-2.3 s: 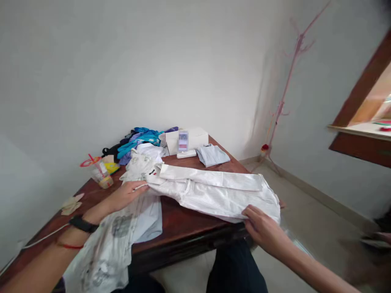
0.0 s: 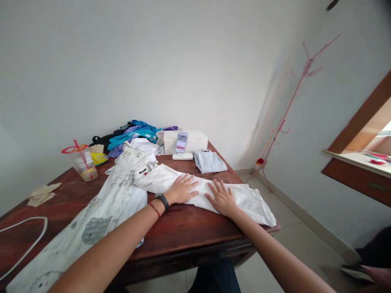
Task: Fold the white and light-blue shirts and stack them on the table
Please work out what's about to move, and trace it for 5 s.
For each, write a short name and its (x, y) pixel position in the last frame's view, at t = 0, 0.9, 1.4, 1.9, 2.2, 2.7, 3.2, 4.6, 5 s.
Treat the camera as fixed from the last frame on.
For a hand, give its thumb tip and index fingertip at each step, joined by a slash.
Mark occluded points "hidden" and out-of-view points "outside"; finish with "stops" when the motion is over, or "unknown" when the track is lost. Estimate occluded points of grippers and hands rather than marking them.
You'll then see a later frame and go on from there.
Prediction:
white striped shirt: (203, 192) (200, 191) (201, 194) (206, 197) (205, 205) (177, 193) (181, 192) (185, 193) (186, 192)
left hand: (197, 192)/(198, 181) (175, 183)/(172, 173) (174, 183)/(172, 174) (174, 185)/(171, 175) (187, 213)/(193, 189) (210, 199)/(201, 183) (179, 193)/(180, 190) (192, 200)/(195, 189) (195, 216)/(198, 193)
right hand: (206, 194)/(209, 184) (237, 193)/(239, 185) (246, 192)/(250, 197) (253, 193)/(248, 183) (250, 191)/(248, 189) (198, 164)/(196, 165) (191, 183)/(190, 178) (197, 178)/(199, 184) (196, 178)/(198, 183)

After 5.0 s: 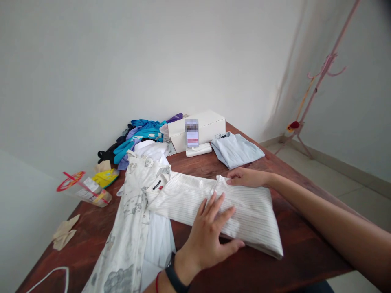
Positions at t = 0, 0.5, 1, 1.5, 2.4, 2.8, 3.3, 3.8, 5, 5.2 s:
white striped shirt: (217, 208) (215, 204) (214, 204) (212, 204) (216, 206) (217, 205) (220, 208) (214, 204) (213, 203) (212, 199)
left hand: (242, 248)/(236, 208) (236, 242)/(238, 211) (235, 242)/(237, 210) (239, 244)/(229, 207) (242, 249)/(232, 208) (243, 251)/(233, 207) (240, 250)/(238, 209) (229, 233)/(227, 199) (238, 235)/(223, 197) (230, 231)/(223, 197)
right hand: (226, 184)/(229, 188) (227, 186)/(228, 189) (228, 190)/(223, 185) (227, 186)/(230, 185) (231, 190)/(232, 186) (233, 191)/(224, 180) (235, 194)/(218, 176) (229, 185)/(214, 173) (231, 187)/(223, 183) (231, 181)/(229, 181)

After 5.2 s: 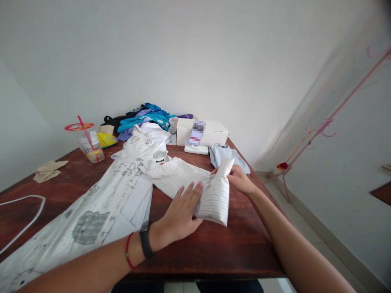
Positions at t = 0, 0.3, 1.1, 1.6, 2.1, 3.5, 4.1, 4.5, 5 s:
white striped shirt: (197, 186) (202, 188) (204, 194) (207, 199) (210, 197) (210, 201) stops
left hand: (201, 217)/(206, 188) (215, 242)/(221, 217) (221, 269)/(228, 220) (211, 240)/(216, 214) (203, 200)/(210, 185) (211, 218)/(209, 190) (209, 225)/(202, 188) stops
right hand: (218, 174)/(216, 175) (217, 170)/(226, 178) (214, 166)/(222, 176) (212, 176)/(216, 185) (216, 177)/(217, 185) (210, 178)/(207, 170) (198, 194)/(198, 173) stops

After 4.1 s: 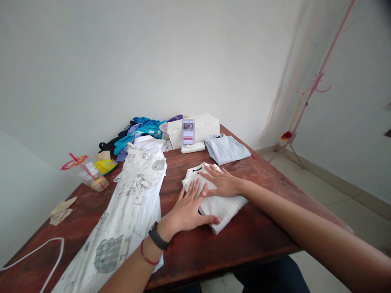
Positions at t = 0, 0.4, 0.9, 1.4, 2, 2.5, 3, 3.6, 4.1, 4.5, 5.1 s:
white striped shirt: (215, 198) (216, 198) (217, 197) (215, 196) (216, 196) (213, 196) (211, 195) (211, 195) (212, 195) (212, 195) (209, 189)
left hand: (220, 221)/(206, 185) (219, 222)/(204, 186) (220, 223)/(204, 185) (219, 225)/(204, 183) (218, 223)/(205, 184) (190, 181)/(189, 173) (181, 174)/(179, 172) (184, 179)/(181, 174) (189, 186)/(191, 175) (202, 194)/(201, 180) (197, 189)/(194, 173)
right hand: (203, 193)/(199, 172) (202, 193)/(199, 172) (203, 193)/(199, 173) (204, 198)/(198, 173) (208, 205)/(198, 173) (198, 190)/(199, 172) (199, 184)/(199, 173) (208, 171)/(208, 167) (208, 173)/(208, 170) (208, 174)/(207, 171) (210, 165)/(210, 161)

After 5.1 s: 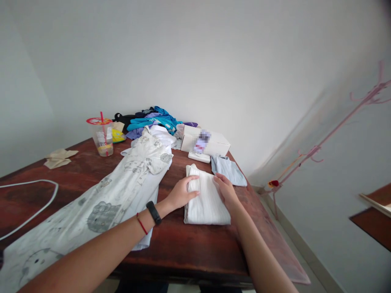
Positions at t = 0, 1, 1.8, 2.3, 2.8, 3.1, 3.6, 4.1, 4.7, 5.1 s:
white striped shirt: (206, 197) (206, 197) (205, 197) (205, 197) (221, 190) (238, 158) (229, 169) stops
left hand: (200, 193)/(201, 178) (199, 185)/(197, 165) (196, 186)/(192, 166) (195, 184)/(189, 166) (192, 180)/(187, 169) (194, 186)/(192, 176) (194, 187)/(195, 179) (194, 187)/(195, 181) (195, 187)/(196, 183) (195, 187)/(197, 184)
right hand: (214, 177)/(213, 174) (215, 178)/(213, 174) (215, 179)/(212, 175) (213, 183)/(211, 173) (228, 176)/(227, 167) (244, 149)/(243, 142) (232, 164)/(231, 165) (238, 164)/(238, 163) (218, 166)/(223, 160) unknown

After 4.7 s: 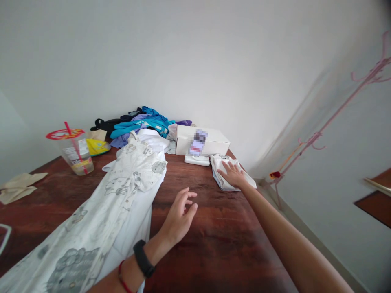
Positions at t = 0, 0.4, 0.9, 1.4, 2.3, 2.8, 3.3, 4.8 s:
left hand: (195, 204)/(197, 196) (196, 204)/(198, 198) (199, 205)/(202, 206) (201, 206)/(203, 209) (208, 220)/(208, 217) (203, 231)/(200, 232) (204, 234)/(199, 237) (207, 228)/(211, 232)

